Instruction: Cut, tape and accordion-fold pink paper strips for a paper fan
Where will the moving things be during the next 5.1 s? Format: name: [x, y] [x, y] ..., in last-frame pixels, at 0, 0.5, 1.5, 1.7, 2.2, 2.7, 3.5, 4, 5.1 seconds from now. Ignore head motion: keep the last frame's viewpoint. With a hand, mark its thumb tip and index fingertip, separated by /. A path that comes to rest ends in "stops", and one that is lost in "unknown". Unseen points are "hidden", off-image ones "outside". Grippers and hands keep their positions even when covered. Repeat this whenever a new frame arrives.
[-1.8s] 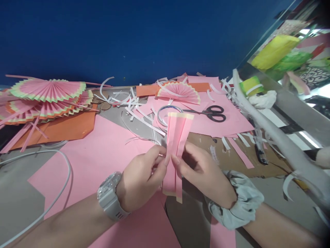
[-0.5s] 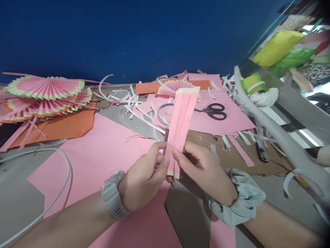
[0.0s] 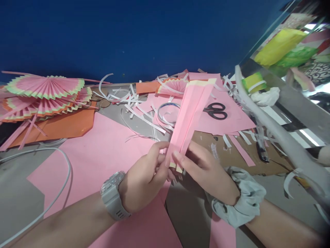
pink pleated paper with yellow edges: [185, 127] [187, 121] [178, 121] [180, 120] [173, 146] [177, 159] [176, 152] [181, 149] [181, 150]
left hand: [171, 156]/[174, 148] [170, 162]/[175, 147] [174, 158]/[177, 160] [170, 152]/[171, 143] [171, 159]/[170, 168] [172, 158]/[172, 165] [171, 160]/[175, 167] [187, 174]/[181, 176] [180, 160]/[172, 178]
right hand: [174, 152]/[174, 161] [175, 155]/[177, 165] [178, 147]/[179, 155] [177, 148]/[178, 154] [177, 158]/[191, 167] unknown

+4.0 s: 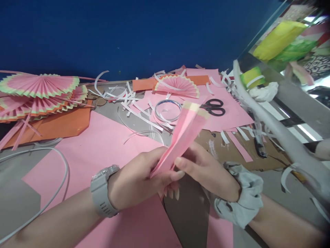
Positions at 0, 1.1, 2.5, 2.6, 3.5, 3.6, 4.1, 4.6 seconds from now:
pink pleated paper with yellow edges: [178, 146] [177, 147] [164, 176] [159, 181] [159, 168] [160, 166] [159, 167] [161, 179]
left hand: [184, 171]/[178, 174] [177, 158]/[169, 175] [173, 159]/[177, 190] [171, 154]/[179, 184] [177, 156]/[170, 175] [177, 157]/[171, 173] [179, 161]/[177, 166] [181, 166]/[183, 191]
right hand: [172, 157]/[172, 161] [180, 144]/[177, 150] [185, 150]/[188, 148] [178, 160]/[182, 155] [185, 142]/[182, 145] [179, 147]/[177, 154] [173, 148]/[177, 153] [182, 147]/[177, 146]

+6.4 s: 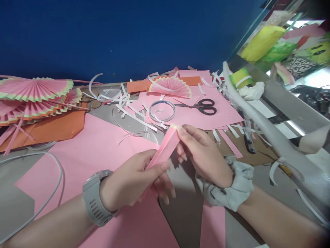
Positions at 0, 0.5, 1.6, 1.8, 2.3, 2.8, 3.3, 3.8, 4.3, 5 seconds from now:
pink pleated paper with yellow edges: [158, 160] [168, 137] [172, 138] [173, 137] [181, 133] [186, 134] [194, 132] [191, 133] [193, 135] [175, 122]
left hand: [172, 159]/[169, 169] [164, 146]/[163, 160] [163, 146]/[162, 157] [163, 148]/[161, 157] [164, 148]/[162, 153] [163, 149]/[162, 147] [157, 142]/[159, 148] [157, 141]/[158, 147] [159, 145]/[158, 152] [144, 130]/[146, 138]
right hand: [176, 129]/[180, 145] [181, 122]/[183, 133] [164, 142]/[170, 154] [163, 145]/[169, 155] [163, 145]/[172, 161] [164, 144]/[170, 160] [168, 140]/[172, 158] [167, 140]/[174, 158] [170, 138]/[179, 158] [189, 117]/[185, 125]

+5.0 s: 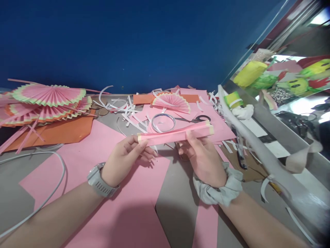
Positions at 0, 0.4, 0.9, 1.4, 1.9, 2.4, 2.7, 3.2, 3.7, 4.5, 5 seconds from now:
pink pleated paper with yellow edges: [175, 135] [164, 133] [164, 134] [186, 150] [191, 152] [185, 153] [185, 155] [180, 151] [176, 148] [147, 157] [134, 157]
left hand: [149, 139]/[149, 147] [144, 137]/[144, 140] [145, 137]/[146, 138] [160, 152]/[158, 153] [161, 153]/[161, 158] [159, 152]/[157, 166] [162, 157]/[161, 176] [160, 153]/[159, 177] [156, 150]/[154, 166] [154, 151]/[151, 183] [154, 150]/[155, 180]
right hand: [188, 132]/[184, 138] [184, 131]/[183, 133] [185, 132]/[183, 136] [166, 153]/[166, 162] [163, 154]/[169, 171] [162, 152]/[173, 170] [161, 156]/[170, 178] [169, 149]/[176, 167] [176, 144]/[179, 164] [165, 152]/[163, 175] [164, 151]/[164, 170]

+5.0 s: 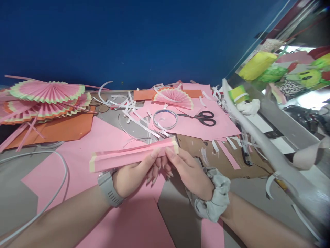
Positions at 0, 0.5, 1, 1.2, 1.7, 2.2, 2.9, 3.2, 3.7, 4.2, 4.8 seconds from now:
pink pleated paper with yellow edges: [136, 154] [141, 149] [150, 137] [156, 146] [164, 164] [166, 161] [166, 159] [157, 163] [161, 161] [164, 160] [162, 168]
left hand: [156, 147]/[157, 178] [155, 146]/[157, 173] [157, 141]/[159, 155] [154, 142]/[152, 154] [162, 157]/[161, 169] [161, 158]/[155, 169] [162, 163]/[156, 173] [157, 149]/[165, 163] [162, 153]/[169, 162] [166, 158]/[168, 171] [172, 166]/[174, 175]
right hand: [167, 148]/[167, 167] [170, 147]/[175, 158] [168, 147]/[172, 152] [169, 152]/[163, 158] [161, 158]/[162, 162] [165, 159]/[170, 165] [167, 163]/[172, 166] [178, 150]/[165, 162] [166, 153]/[171, 140] [165, 155]/[161, 151] [163, 158]/[169, 165]

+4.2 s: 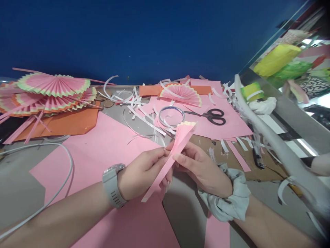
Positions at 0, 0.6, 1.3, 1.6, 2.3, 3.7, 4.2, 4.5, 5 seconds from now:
pink pleated paper with yellow edges: [171, 158] [169, 167] [169, 163] [167, 161] [169, 158] [169, 161] [169, 163] [167, 166] [166, 165]
left hand: [173, 156]/[175, 170] [180, 165]/[182, 174] [176, 160]/[179, 167] [176, 157]/[179, 171] [178, 157]/[178, 167] [180, 164]/[175, 170] [182, 161]/[180, 174] [177, 157]/[183, 179] [178, 163]/[176, 183]
right hand: [173, 154]/[168, 149] [171, 156]/[176, 164] [170, 149]/[172, 156] [170, 147]/[170, 152] [175, 146]/[174, 155] [175, 145]/[178, 154] [177, 146]/[176, 157] [175, 146]/[178, 157] [175, 146]/[174, 157]

